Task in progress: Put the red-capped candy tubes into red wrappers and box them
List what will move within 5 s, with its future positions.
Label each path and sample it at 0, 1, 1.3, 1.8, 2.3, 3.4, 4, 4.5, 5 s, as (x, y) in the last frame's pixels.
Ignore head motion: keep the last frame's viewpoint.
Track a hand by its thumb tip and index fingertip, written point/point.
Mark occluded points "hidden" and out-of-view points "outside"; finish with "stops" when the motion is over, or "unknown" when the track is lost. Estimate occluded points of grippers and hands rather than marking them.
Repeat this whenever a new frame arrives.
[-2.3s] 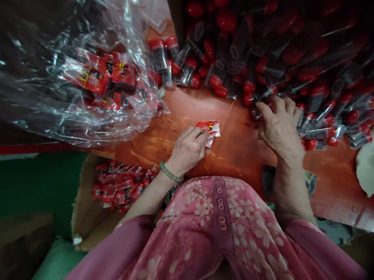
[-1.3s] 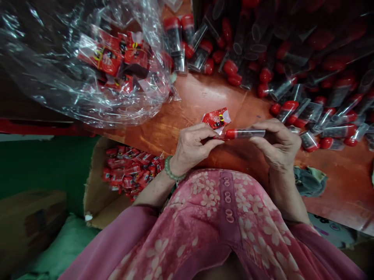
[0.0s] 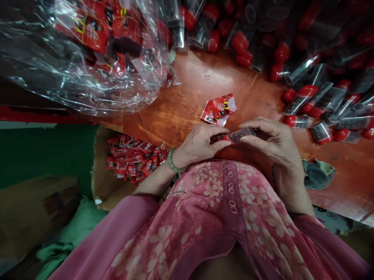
red-capped clear candy tube: (238, 136) (239, 146) (244, 148) (245, 136) (233, 132) (239, 126) (238, 129) (203, 146) hidden
red printed wrapper sleeve: (221, 138) (225, 149) (229, 148) (227, 127) (225, 118) (233, 121) (235, 127) (199, 143) hidden
grey-green cloth rag: (317, 173) (317, 173) (317, 173) (317, 173) (317, 173) (317, 173) (317, 173) (317, 173) (299, 171)
left hand: (232, 142)/(232, 139) (237, 155)/(234, 153) (242, 156)/(239, 150) (236, 140)/(230, 134) (232, 128)/(225, 134) (245, 130)/(246, 131) (243, 138)/(241, 145) (213, 155)/(215, 150) (157, 170)/(157, 157)
right hand: (240, 138)/(239, 130) (241, 150)/(240, 143) (247, 151)/(246, 144) (258, 140)/(250, 132) (228, 141)/(232, 137) (246, 137)/(246, 134) (242, 143)/(241, 134) (212, 168)/(215, 155) (302, 173)/(302, 161)

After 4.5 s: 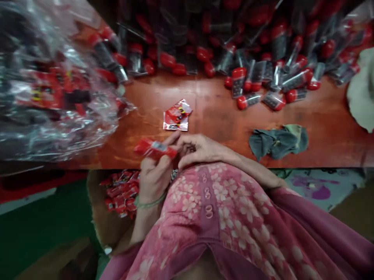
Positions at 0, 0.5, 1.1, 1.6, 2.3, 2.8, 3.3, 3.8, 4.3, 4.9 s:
grey-green cloth rag: (278, 142) (272, 141) (276, 144) (277, 144) (287, 141) stops
red-capped clear candy tube: (249, 100) (249, 100) (249, 100) (248, 100) (257, 98) (242, 111) (242, 124) (228, 128) (248, 129) (241, 127)
red printed wrapper sleeve: (178, 113) (178, 113) (178, 113) (178, 113) (178, 113) (181, 107) (195, 122) (211, 147) (231, 142) (227, 142)
left hand: (172, 154)/(178, 150) (140, 190)/(133, 177) (263, 140)/(258, 137) (264, 139)/(254, 134) (249, 143)/(248, 133) (187, 115)/(186, 115) (192, 122)/(195, 123) (216, 139)/(212, 144) (235, 139)/(226, 142) (232, 142)/(222, 144)
right hand: (177, 167)/(184, 155) (277, 142)/(274, 131) (279, 134)/(279, 136) (255, 111)/(247, 101) (258, 106)/(251, 102) (225, 121)/(231, 116) (219, 130)/(226, 127) (214, 139)/(219, 129) (234, 140)/(231, 131) (227, 135)/(227, 130)

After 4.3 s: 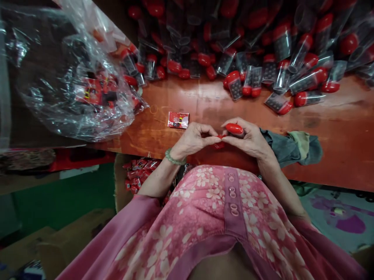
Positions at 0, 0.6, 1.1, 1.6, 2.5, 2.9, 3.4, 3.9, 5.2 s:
red-capped clear candy tube: (235, 131) (230, 128) (224, 131) (224, 133) (223, 135) (226, 139) (225, 140) (221, 136) (219, 130)
red printed wrapper sleeve: (219, 142) (217, 143) (213, 145) (211, 145) (212, 138) (215, 141) (216, 143) (210, 138) (210, 132)
left hand: (224, 140)/(218, 142) (222, 143)/(215, 144) (216, 145)/(217, 145) (217, 145)/(214, 151) (213, 140)/(210, 142) (214, 143)/(211, 145) (216, 145)/(215, 147) (217, 142)/(219, 141) (218, 137)/(217, 135)
right hand: (220, 140)/(222, 131) (216, 135)/(220, 130) (212, 138)/(215, 131) (212, 141)/(212, 133) (216, 145)/(213, 136) (223, 149)/(216, 142) (225, 148)/(223, 147) (215, 146)/(225, 143) (224, 133)/(226, 129)

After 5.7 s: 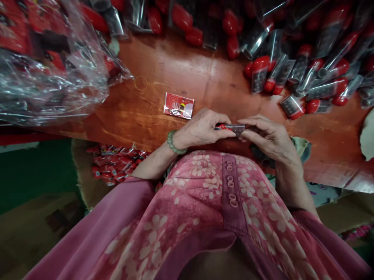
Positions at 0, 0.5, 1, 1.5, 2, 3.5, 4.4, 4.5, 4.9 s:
red-capped clear candy tube: (231, 128) (228, 126) (225, 127) (212, 129) hidden hidden hidden hidden hidden
red printed wrapper sleeve: (221, 127) (224, 125) (223, 127) (210, 128) hidden hidden hidden hidden hidden
red-capped clear candy tube: (292, 107) (292, 107) (292, 107) (292, 107) (292, 107) (271, 108) (210, 97) (216, 98) (213, 116)
red printed wrapper sleeve: (178, 106) (178, 106) (178, 106) (178, 106) (178, 106) (181, 100) (180, 106) (179, 108) (189, 118)
left hand: (235, 135)/(231, 134) (226, 139)/(224, 121) (223, 135)/(221, 127) (212, 137)/(212, 125) unknown
right hand: (240, 133)/(234, 125) (239, 128)/(238, 120) (234, 132)/(235, 123) (219, 133)/(221, 126) (187, 123)/(184, 111) (270, 111)/(271, 92) (215, 107)/(216, 97) (219, 109)/(222, 98) (224, 123)/(218, 116)

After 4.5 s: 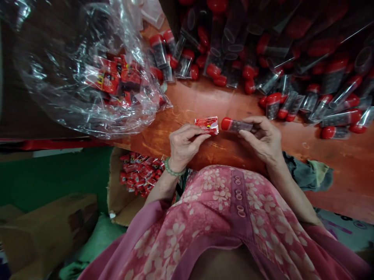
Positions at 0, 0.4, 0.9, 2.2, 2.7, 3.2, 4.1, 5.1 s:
red-capped clear candy tube: (237, 125) (234, 139) (238, 145) (231, 145) (229, 143) (230, 141) hidden hidden
red printed wrapper sleeve: (206, 130) (213, 139) (219, 146) (220, 154) (220, 150) (227, 147) hidden hidden
left hand: (211, 135)/(208, 134) (220, 144)/(215, 142) (224, 148)/(221, 147) (233, 149)/(231, 155) (231, 148)/(227, 148) (235, 138)/(233, 143) (150, 169)/(143, 164) (210, 129)/(214, 122)
right hand: (238, 133)/(241, 124) (242, 144)/(238, 138) (242, 149)/(235, 145) (232, 146)/(230, 138) (233, 142)/(233, 129) (229, 145)/(230, 131) (211, 137)/(207, 131) (262, 110)/(273, 97)

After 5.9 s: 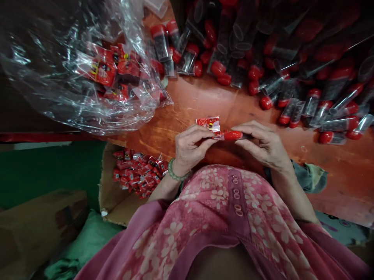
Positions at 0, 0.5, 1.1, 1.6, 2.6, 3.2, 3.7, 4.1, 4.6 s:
red-capped clear candy tube: (236, 136) (236, 140) (231, 144) (231, 143) (229, 141) (231, 131) (250, 131) (241, 132) (241, 132)
red printed wrapper sleeve: (217, 136) (221, 141) (220, 144) (218, 144) (216, 139) (225, 151) (227, 149) (229, 145) (228, 145)
left hand: (219, 139)/(217, 138) (221, 142)/(219, 142) (223, 146)/(221, 146) (223, 146)/(222, 145) (227, 145)/(222, 143) (225, 144)/(225, 133) (227, 152)/(223, 127) (231, 148)/(229, 132) (233, 142)/(225, 153)
right hand: (236, 142)/(228, 133) (235, 145)/(226, 138) (232, 148)/(220, 140) (230, 148)/(219, 141) (228, 149)/(222, 138) (232, 137)/(230, 131) (242, 140)/(242, 130) (231, 139)/(236, 131) (228, 139)/(238, 131)

